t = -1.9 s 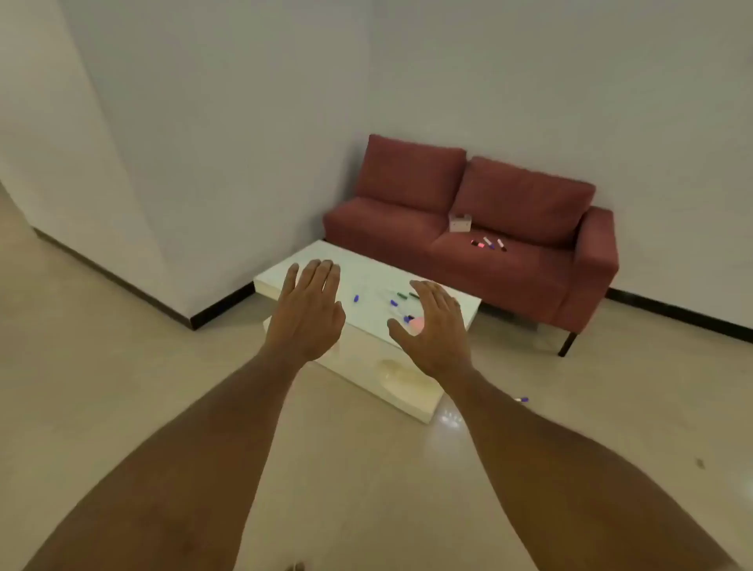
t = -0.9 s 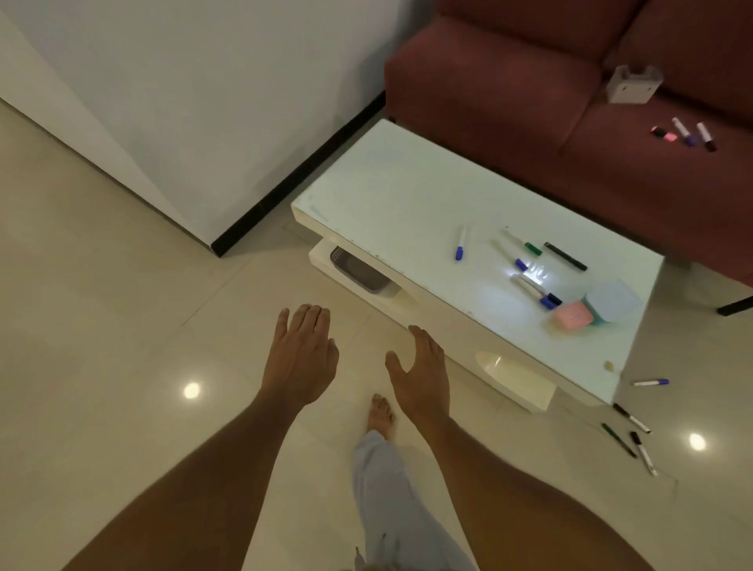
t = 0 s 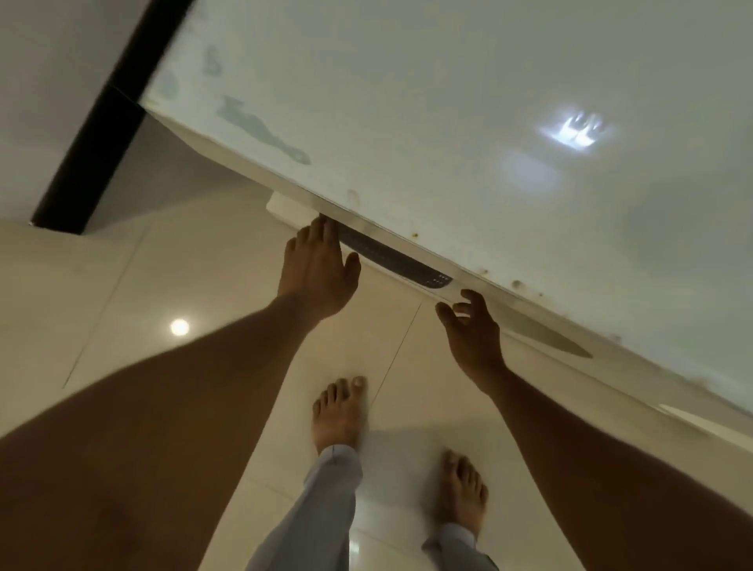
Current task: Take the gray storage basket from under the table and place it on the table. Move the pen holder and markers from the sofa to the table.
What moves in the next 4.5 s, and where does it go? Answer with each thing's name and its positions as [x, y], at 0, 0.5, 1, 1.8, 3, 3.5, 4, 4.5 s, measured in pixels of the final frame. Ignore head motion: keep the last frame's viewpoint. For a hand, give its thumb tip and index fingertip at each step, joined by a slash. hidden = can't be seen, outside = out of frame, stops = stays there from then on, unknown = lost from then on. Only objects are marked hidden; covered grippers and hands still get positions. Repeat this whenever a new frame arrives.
gray storage basket: [391, 258] [392, 269] [367, 330] outside outside outside stops
left hand: [351, 248]/[333, 222] [337, 375]/[336, 355] [257, 400]/[253, 368] unknown
right hand: [439, 304]/[455, 296] [448, 288]/[446, 289] [419, 441]/[419, 419] outside [696, 95]/[661, 101] outside unknown

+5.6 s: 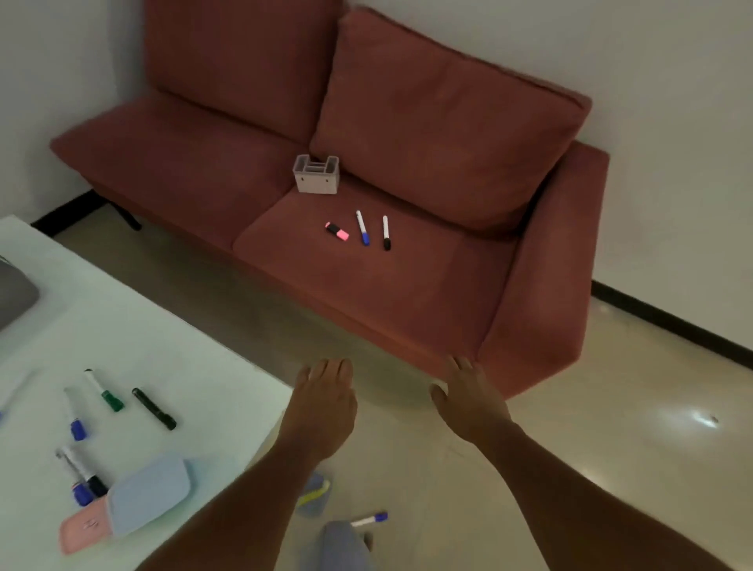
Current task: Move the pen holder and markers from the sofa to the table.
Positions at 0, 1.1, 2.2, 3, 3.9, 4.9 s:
pinkish pen holder: [316, 174] [316, 174] [282, 189] [191, 361] [124, 355] [124, 355]
left hand: [348, 395]/[346, 379] [298, 143]/[293, 144] [270, 187]/[272, 195] [214, 363]/[213, 367] [200, 328]/[202, 334] [337, 227]/[330, 233]
right hand: [434, 383]/[440, 358] [352, 138]/[351, 129] [290, 176]/[289, 174] [193, 325]/[180, 329] [186, 301]/[176, 292] [377, 221]/[381, 223]

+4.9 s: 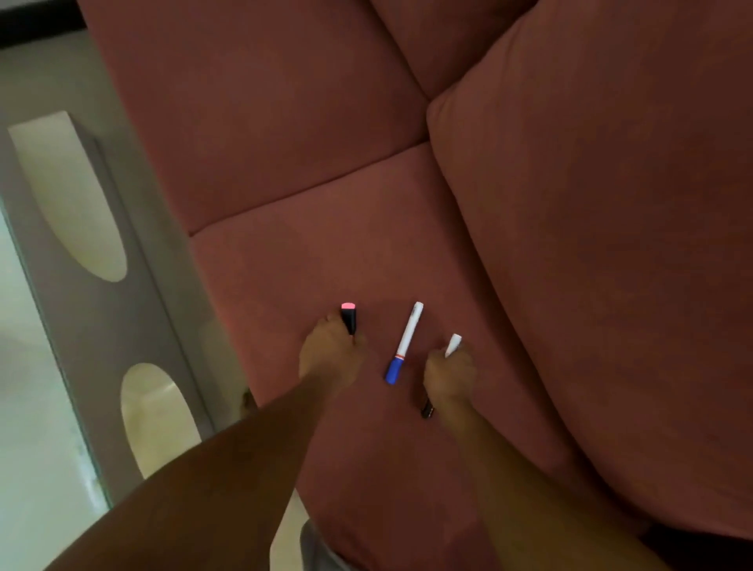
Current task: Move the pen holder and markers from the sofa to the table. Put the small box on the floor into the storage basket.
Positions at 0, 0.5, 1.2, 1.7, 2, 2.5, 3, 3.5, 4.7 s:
pink highlighter: [348, 318] [270, 370] outside outside outside stops
white marker with blue cap: [405, 343] [327, 364] outside outside outside stops
white marker with black cap: [442, 374] [346, 369] outside outside outside stops
left hand: [355, 330]/[342, 324] [282, 383]/[281, 393] outside outside outside outside outside outside/[121, 566] outside
right hand: [438, 349]/[447, 345] [327, 356]/[326, 372] outside outside outside outside outside outside/[174, 543] outside

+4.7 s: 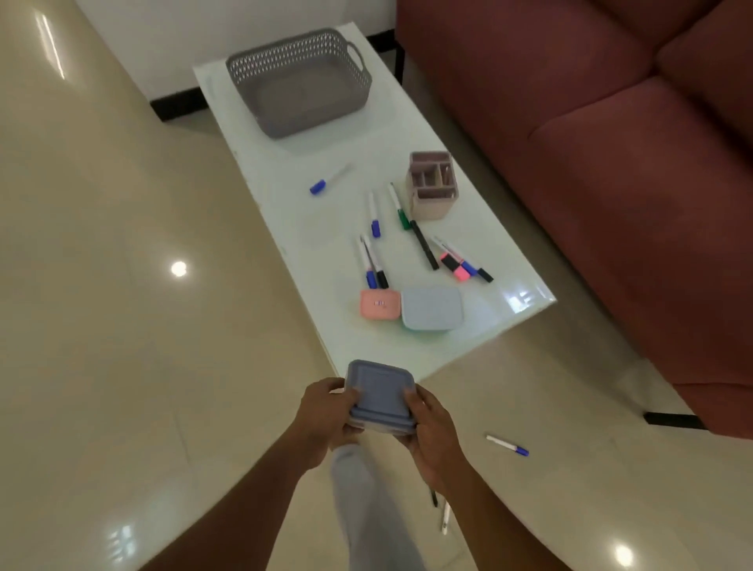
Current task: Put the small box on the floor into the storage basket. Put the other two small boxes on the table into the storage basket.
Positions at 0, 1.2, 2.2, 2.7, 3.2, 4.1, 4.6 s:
small gray-blue square box: [380, 396] [240, 47] [327, 62] stops
teal box with pale lid: [432, 308] [432, 308] [432, 308] [432, 308] [432, 308] [432, 307] [412, 259]
small pink box: [380, 305] [380, 305] [380, 305] [380, 305] [380, 305] [385, 291] [359, 205]
left hand: [357, 392]/[355, 388] [219, 29]/[230, 22] [313, 54]/[321, 42] [314, 57]/[324, 67] [394, 224]/[405, 224] [381, 289]/[381, 277] [366, 201]/[356, 206]
right hand: [403, 393]/[395, 388] [254, 53]/[267, 70] [319, 68]/[328, 73] [329, 69]/[345, 76] [408, 232]/[424, 236] [429, 285]/[428, 320] [406, 244]/[410, 261]

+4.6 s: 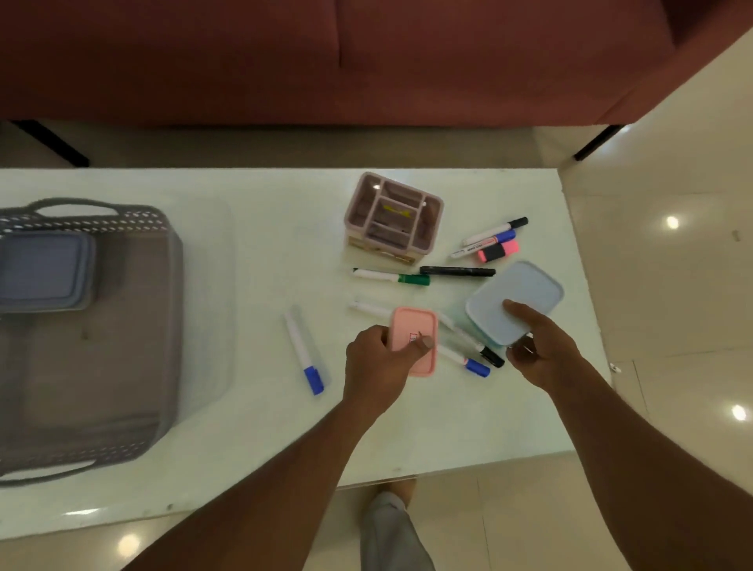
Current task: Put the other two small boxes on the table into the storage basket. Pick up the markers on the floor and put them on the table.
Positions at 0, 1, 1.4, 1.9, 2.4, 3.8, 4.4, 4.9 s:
teal box with pale lid: [514, 304] [123, 275] [122, 268] [114, 270] stops
small pink box: [413, 340] [55, 357] [72, 364] [44, 340] [39, 337] hidden hidden hidden
left hand: [429, 332]/[407, 344] [32, 341]/[48, 350] [52, 351]/[58, 359] [29, 354]/[53, 346] [27, 359]/[43, 346] [615, 455]/[595, 435] [682, 367]/[677, 375] [582, 367]/[557, 369]
right hand: [504, 303]/[513, 308] [86, 274]/[145, 257] [118, 270]/[143, 241] [42, 350]/[65, 347] [59, 340]/[65, 347] [667, 425]/[652, 412] [702, 354]/[688, 341] [604, 356]/[601, 350]

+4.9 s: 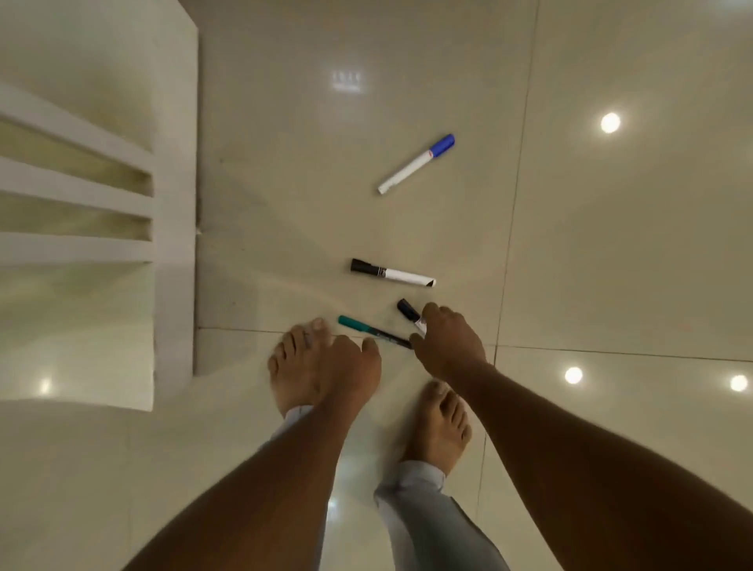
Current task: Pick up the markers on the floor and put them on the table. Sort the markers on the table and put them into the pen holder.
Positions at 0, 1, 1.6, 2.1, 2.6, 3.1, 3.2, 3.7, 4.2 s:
thin green pen: [374, 332] [350, 268] [258, 154] hidden outside outside stops
white marker with black cap: [393, 273] [386, 291] [277, 119] hidden hidden hidden hidden hidden hidden
white marker with black cap: [414, 317] [448, 187] [383, 202] hidden hidden hidden hidden hidden hidden
white marker with blue cap: [415, 164] [420, 192] [354, 147] hidden hidden hidden hidden hidden hidden
left hand: [354, 346]/[319, 337] [370, 276]/[375, 268] [269, 137]/[288, 162] unknown
right hand: [417, 332]/[425, 319] [429, 195]/[432, 183] [344, 113]/[325, 153] unknown

